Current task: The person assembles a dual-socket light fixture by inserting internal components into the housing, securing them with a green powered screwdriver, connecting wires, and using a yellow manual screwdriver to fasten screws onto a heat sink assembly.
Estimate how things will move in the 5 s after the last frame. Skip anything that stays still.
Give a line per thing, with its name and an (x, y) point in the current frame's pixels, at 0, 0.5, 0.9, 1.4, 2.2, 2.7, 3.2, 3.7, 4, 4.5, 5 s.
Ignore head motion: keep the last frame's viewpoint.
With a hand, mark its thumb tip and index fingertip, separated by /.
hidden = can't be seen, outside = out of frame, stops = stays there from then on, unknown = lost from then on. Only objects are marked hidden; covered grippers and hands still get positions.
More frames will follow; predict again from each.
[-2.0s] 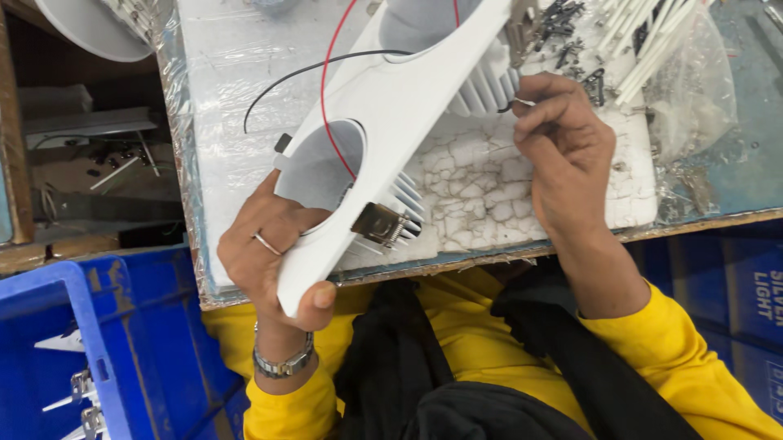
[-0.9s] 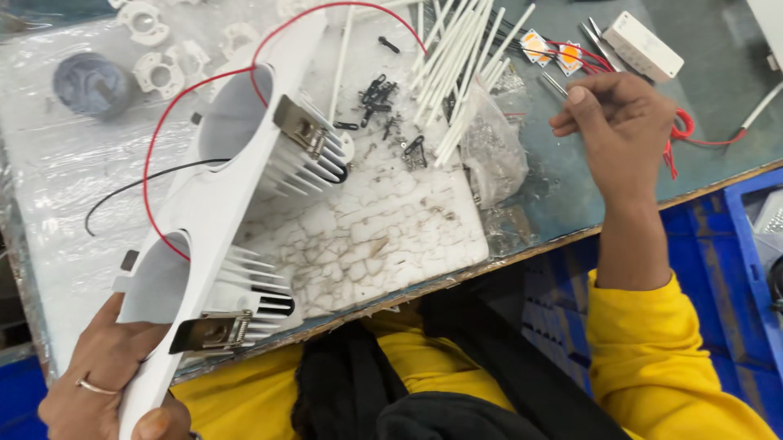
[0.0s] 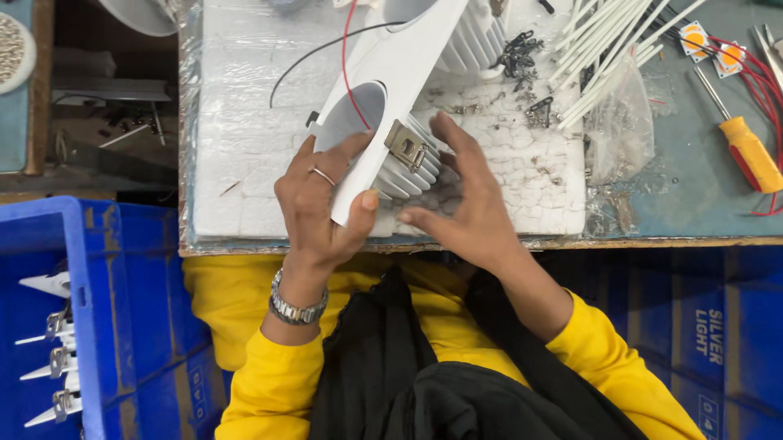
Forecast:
white dual-socket light fixture: (398, 73) (406, 81) (411, 88) (409, 89) (423, 92) (419, 90) (430, 86) (431, 85) (425, 86) (432, 88) (439, 90)
yellow screwdriver: (741, 139) (741, 139) (741, 139) (737, 130) (492, 218) (486, 214) (464, 187) (484, 204) (516, 198) (752, 120) (716, 130)
left hand: (374, 192)/(366, 157) (267, 165)/(312, 130) (284, 181)/(324, 145) (314, 183)/(339, 150) (358, 196)/(372, 177) (354, 198)/(369, 176) (360, 196)/(376, 182) (362, 196)/(375, 182) (361, 193)/(376, 178) (365, 194)/(381, 180) (369, 221)/(385, 192)
right hand: (402, 215)/(445, 115) (330, 214)/(395, 112) (346, 226)/(398, 125) (731, 150)/(752, 126) (490, 252)/(485, 212) (498, 252)/(476, 206) (444, 241)/(435, 191) (451, 240)/(454, 213) (460, 235)/(479, 197) (733, 185)/(733, 176) (707, 174)/(716, 166)

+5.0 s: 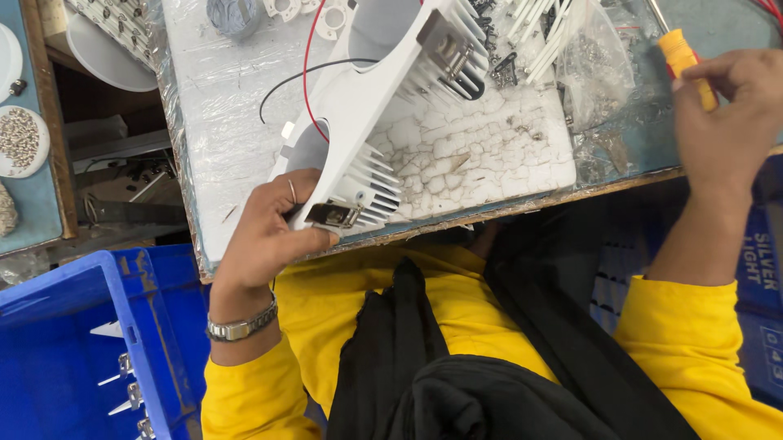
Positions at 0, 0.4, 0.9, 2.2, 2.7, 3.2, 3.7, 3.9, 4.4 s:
white dual-socket light fixture: (365, 100) (361, 104) (355, 93) (331, 123) (339, 128) (347, 137) (346, 132) (343, 131) (339, 133)
yellow screwdriver: (681, 59) (673, 43) stops
clear plastic bag of small parts: (596, 73) (596, 73) (596, 73) (596, 73) (571, 70) (596, 63) stops
left hand: (328, 243)/(340, 210) (328, 260)/(329, 220) (319, 249)/(330, 218) (276, 250)/(287, 216) (305, 263)/(304, 230) (314, 262)/(317, 234) (315, 259)/(319, 227) (310, 256)/(319, 230) (308, 262)/(307, 235)
right hand: (690, 105)/(696, 94) (578, 106)/(579, 93) (467, 91)/outside (544, 48)/(547, 40) (549, 39)/(552, 32) (665, 65)/(627, 81) (640, 43)/(660, 15) (625, 50)/(660, 2) (624, 82)/(617, 48)

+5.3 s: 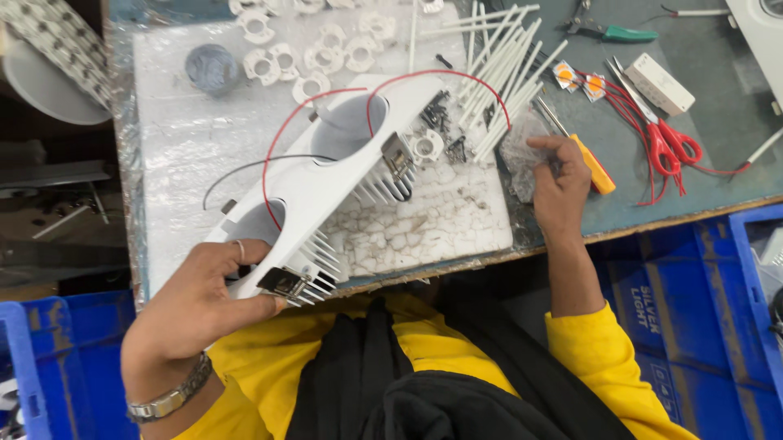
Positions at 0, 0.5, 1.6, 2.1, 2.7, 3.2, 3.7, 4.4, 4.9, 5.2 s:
white dual-socket light fixture: (318, 181) (317, 188) (320, 191) (322, 179) (311, 197) (319, 191) (336, 191) (322, 190) (325, 185) (333, 205)
left hand: (273, 305)/(278, 278) (282, 312)/(287, 280) (285, 311)/(286, 277) (283, 303)/(293, 271) (181, 286)/(207, 255) (248, 206)/(260, 201) (269, 240)/(238, 201) (264, 227)/(231, 186) (254, 230)/(221, 183) (262, 235)/(218, 162)
right hand: (540, 169)/(533, 145) (558, 178)/(551, 181) (559, 177)/(547, 204) (668, 56)/(651, 89) (564, 46)/(565, 49) (341, 227)/(327, 230) (392, 213)/(376, 217) (328, 244)/(328, 237) (392, 240)/(359, 227) (453, 251)/(444, 237)

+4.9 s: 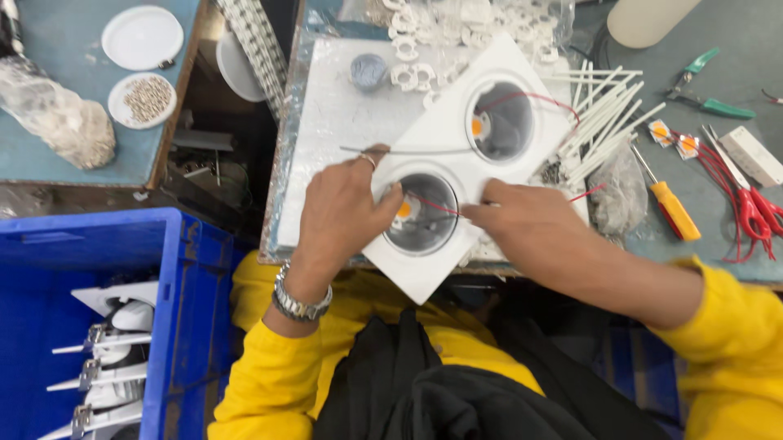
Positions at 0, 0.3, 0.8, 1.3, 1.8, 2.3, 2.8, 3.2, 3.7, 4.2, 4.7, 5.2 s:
white dual-socket light fixture: (460, 167) (465, 181) (452, 176) (443, 179) (446, 178) (454, 178) (450, 178) (450, 177) (453, 175) (469, 170) (468, 172) (454, 171)
left hand: (396, 187)/(381, 148) (401, 193)/(390, 131) (390, 159)/(385, 126) (389, 166)/(383, 140) (399, 167)/(388, 144) (402, 167)/(389, 141) (401, 164)/(389, 145) (401, 165)/(387, 142) (401, 167)/(386, 142) (411, 167)/(396, 146) (409, 168)/(393, 148) (401, 164)/(384, 147)
right hand: (495, 226)/(468, 211) (539, 251)/(531, 239) (434, 213)/(425, 204) (433, 217)/(410, 214) (438, 223)/(420, 220) (437, 223)/(424, 223) (437, 221)/(421, 223) (427, 225)/(425, 225) (437, 230)/(427, 230) (435, 230)/(441, 225) (444, 230)/(443, 231) (427, 224)/(427, 224)

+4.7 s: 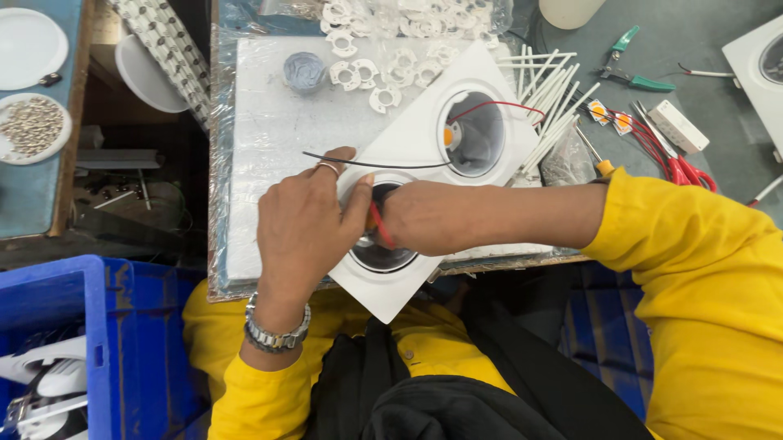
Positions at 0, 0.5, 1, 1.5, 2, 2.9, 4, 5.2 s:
white dual-socket light fixture: (431, 177) (415, 177) (411, 176) (410, 168) (396, 158) (407, 167) (408, 167) (424, 167)
left hand: (367, 179)/(347, 158) (357, 175)/(335, 158) (351, 170)/(326, 167) (360, 175)/(322, 148) (339, 167)/(308, 150) (353, 172)/(317, 151) (348, 178)/(316, 141) (379, 193)/(352, 155)
right hand: (410, 238)/(409, 239) (392, 234)/(392, 234) (395, 242)/(395, 241) (392, 233)/(392, 226) (417, 253)/(428, 251) (417, 248)/(414, 237) (402, 255)/(411, 244) (302, 322)/(276, 303)

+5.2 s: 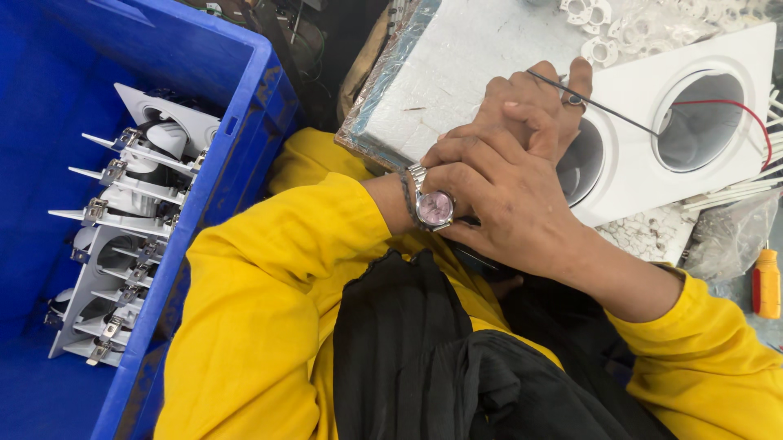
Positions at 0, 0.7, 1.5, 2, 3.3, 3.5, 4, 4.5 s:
white dual-socket light fixture: (630, 141) (630, 156) (628, 131) (570, 70) (622, 171) (616, 168) (613, 181) (630, 190)
left hand: (558, 141)/(556, 87) (574, 136)/(572, 79) (574, 94)/(563, 52) (501, 48)/(501, 42) (580, 150)/(577, 94) (582, 153)/(583, 99) (564, 150)/(554, 98) (578, 160)/(576, 107)
right hand: (429, 215)/(430, 180) (443, 242)/(443, 171) (582, 307)/(533, 265) (585, 209)/(568, 202) (643, 183)/(683, 171) (641, 199)/(683, 172) (757, 266)/(749, 247) (719, 311)/(712, 300)

